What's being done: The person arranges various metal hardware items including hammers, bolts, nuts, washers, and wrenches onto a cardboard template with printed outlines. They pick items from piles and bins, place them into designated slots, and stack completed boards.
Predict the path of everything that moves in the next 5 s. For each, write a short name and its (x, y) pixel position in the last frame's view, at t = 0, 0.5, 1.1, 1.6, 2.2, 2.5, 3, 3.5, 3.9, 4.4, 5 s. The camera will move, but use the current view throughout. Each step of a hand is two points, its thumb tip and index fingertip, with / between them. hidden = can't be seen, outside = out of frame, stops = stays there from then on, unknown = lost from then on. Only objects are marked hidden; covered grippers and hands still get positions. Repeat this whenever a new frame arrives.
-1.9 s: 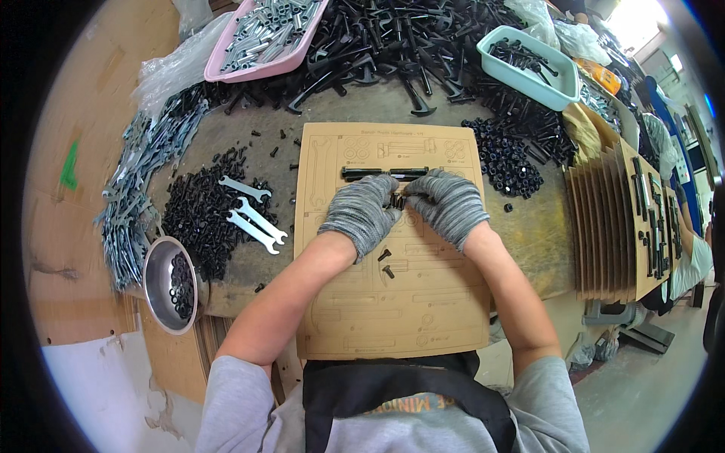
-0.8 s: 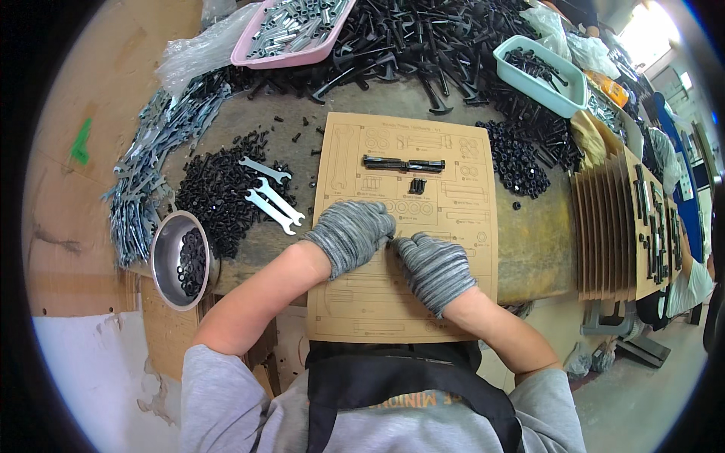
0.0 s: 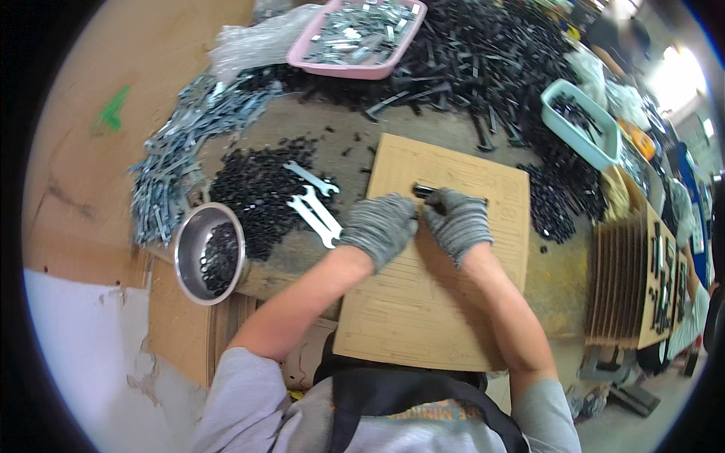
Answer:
stack of silver wrenches: (316, 217) (316, 217) (316, 217) (316, 217) (316, 217) (316, 217) (316, 217) (316, 217) (316, 217) (329, 238) (313, 183)
left hand: (414, 223)/(405, 214) (338, 155)/(333, 148) (396, 207)/(386, 200) (417, 228)/(413, 200) (413, 229)/(400, 211) (420, 228)/(410, 201) (416, 224)/(417, 202) (416, 222)/(417, 204) (412, 212)/(411, 194) (322, 236)/(332, 214) (303, 176)/(302, 173)
right hand: (427, 208)/(431, 203) (375, 168)/(368, 160) (423, 189)/(425, 182) (427, 210)/(429, 207) (413, 206)/(422, 202) (440, 209)/(441, 203) (432, 210)/(433, 207) (430, 210)/(433, 208) (440, 210)/(442, 201) (514, 271)/(516, 262) (617, 279)/(620, 268)

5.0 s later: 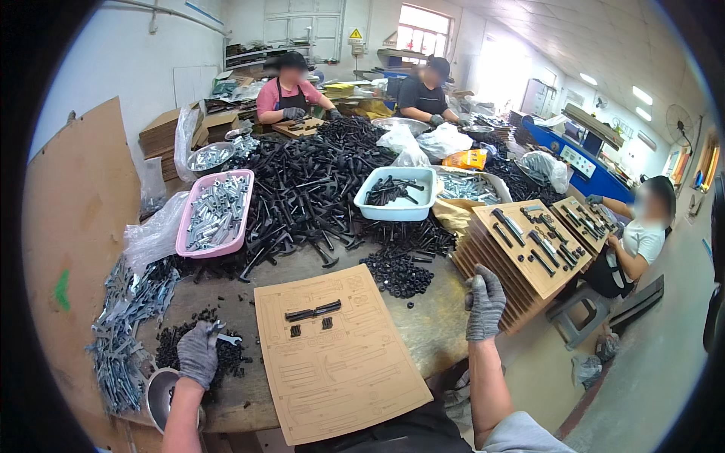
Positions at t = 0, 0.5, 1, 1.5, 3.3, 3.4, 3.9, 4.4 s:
stack of silver wrenches: (222, 336) (317, 326) (327, 319) (318, 334) (318, 324) (323, 328) (310, 331) (279, 316)
single silver wrench: hidden hidden (342, 315) (479, 254) hidden hidden hidden hidden
left hand: (216, 335)/(214, 333) (323, 323)/(326, 313) (326, 313)/(334, 305) (289, 301)/(309, 319) (315, 335)/(327, 323) (317, 337)/(331, 324) (315, 337)/(327, 336) (277, 342)/(266, 333)
right hand: (469, 280)/(468, 270) (341, 342)/(345, 334) (350, 330)/(353, 330) (468, 272)/(465, 275) (342, 308)/(342, 296) (338, 310)/(336, 301) (321, 314)/(317, 306) (280, 293)/(283, 291)

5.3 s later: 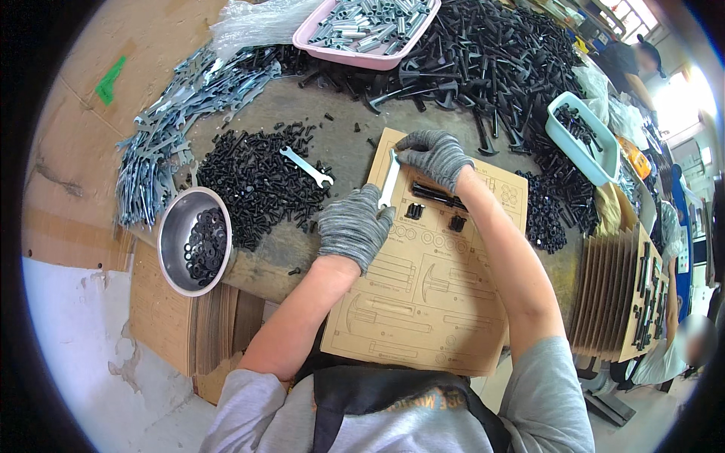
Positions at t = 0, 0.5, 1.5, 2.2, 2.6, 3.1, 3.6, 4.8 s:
pair of long black bolts: hidden hidden hidden hidden (294, 106) (482, 259) (508, 228) (492, 231)
left hand: (387, 210)/(370, 198) (385, 210)/(363, 193) (321, 63)/(297, 37) (294, 67)/(294, 62) (294, 116)/(299, 102) (478, 277)/(490, 238) (512, 229)/(481, 217) (481, 236)/(483, 222)
right hand: (399, 157)/(399, 147) (524, 162)/(521, 158) (535, 259)/(532, 259) (528, 255)/(527, 256) (528, 247)/(526, 247) (489, 274)/(485, 254) (518, 256)/(520, 250) (506, 247)/(513, 235)

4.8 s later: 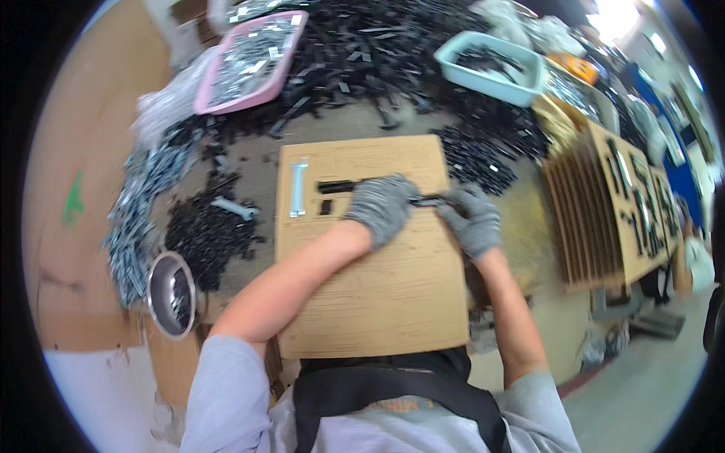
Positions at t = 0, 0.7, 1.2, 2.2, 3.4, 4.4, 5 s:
left hand: (412, 209)/(412, 195) (406, 188)/(412, 180) (276, 371)/(290, 362) (227, 183)/(223, 173) (417, 210)/(410, 193) (234, 152)/(215, 139) (295, 167)/(296, 135)
right hand: (444, 210)/(449, 196) (469, 194)/(466, 191) (487, 187)/(481, 185) (466, 199)/(465, 194) (447, 210)/(450, 200) (469, 203)/(467, 201) (473, 198)/(468, 196)

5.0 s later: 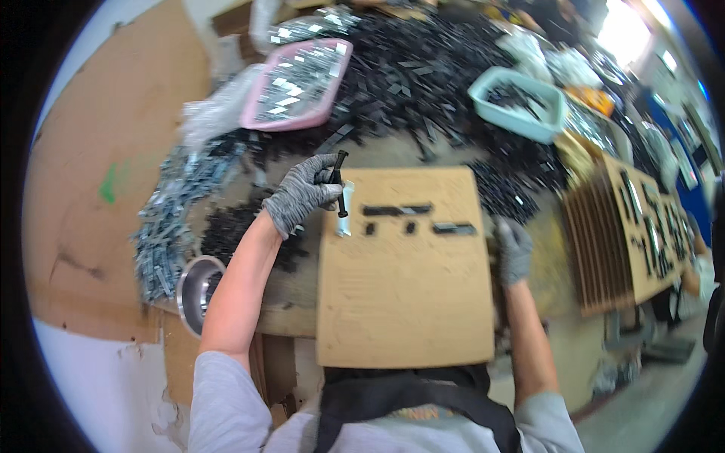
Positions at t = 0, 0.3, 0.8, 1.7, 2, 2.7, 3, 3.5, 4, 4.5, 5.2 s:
long black bolt: (338, 170) (451, 241) (453, 251) (459, 251) stops
long black bolt: (341, 195) (452, 220) (402, 259) (380, 351) stops
left hand: (340, 190)/(341, 161) (452, 245)/(451, 215) (403, 276)/(396, 237) (364, 359)/(362, 342) (371, 334)/(368, 313) (406, 203)/(400, 196) (313, 103)/(303, 91) (323, 94)/(303, 83) (429, 277)/(425, 264) (410, 179)/(403, 172) (364, 127)/(356, 125)
right hand: (498, 227)/(494, 225) (458, 259)/(458, 244) (455, 268)/(456, 251) (404, 357)/(406, 346) (455, 300)/(460, 282) (498, 245)/(504, 233) (503, 247)/(505, 243) (506, 246)/(509, 244) (498, 240)/(501, 240) stops

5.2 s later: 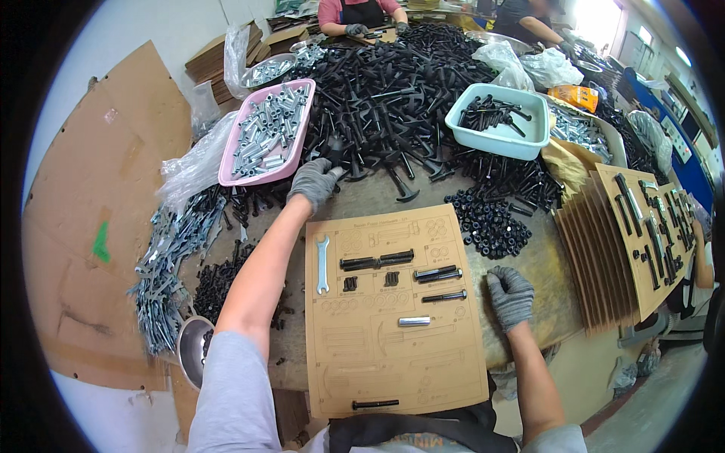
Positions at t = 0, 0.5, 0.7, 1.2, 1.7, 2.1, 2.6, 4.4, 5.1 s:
black hammer-shaped bolt: (336, 172) (377, 281) (404, 315) (409, 338) stops
black hammer-shaped bolt: hidden hidden hidden hidden (289, 210) (363, 385) (351, 378) stops
handful of black washers: hidden hidden hidden hidden hidden hidden hidden (210, 343) (355, 232)
left hand: (338, 171)/(331, 170) (399, 285)/(401, 274) (367, 318)/(369, 299) (313, 196)/(305, 193) (279, 222)/(276, 213) (341, 389)/(344, 375) (333, 398)/(325, 380) (205, 331)/(208, 331) (340, 232)/(352, 215)
right hand: (491, 276)/(494, 274) (416, 303)/(414, 274) (442, 326)/(438, 311) (441, 341)/(446, 329) (462, 333)/(460, 323) (401, 384)/(395, 369) (393, 377)/(389, 370) (484, 311)/(481, 301) (442, 277)/(438, 269)

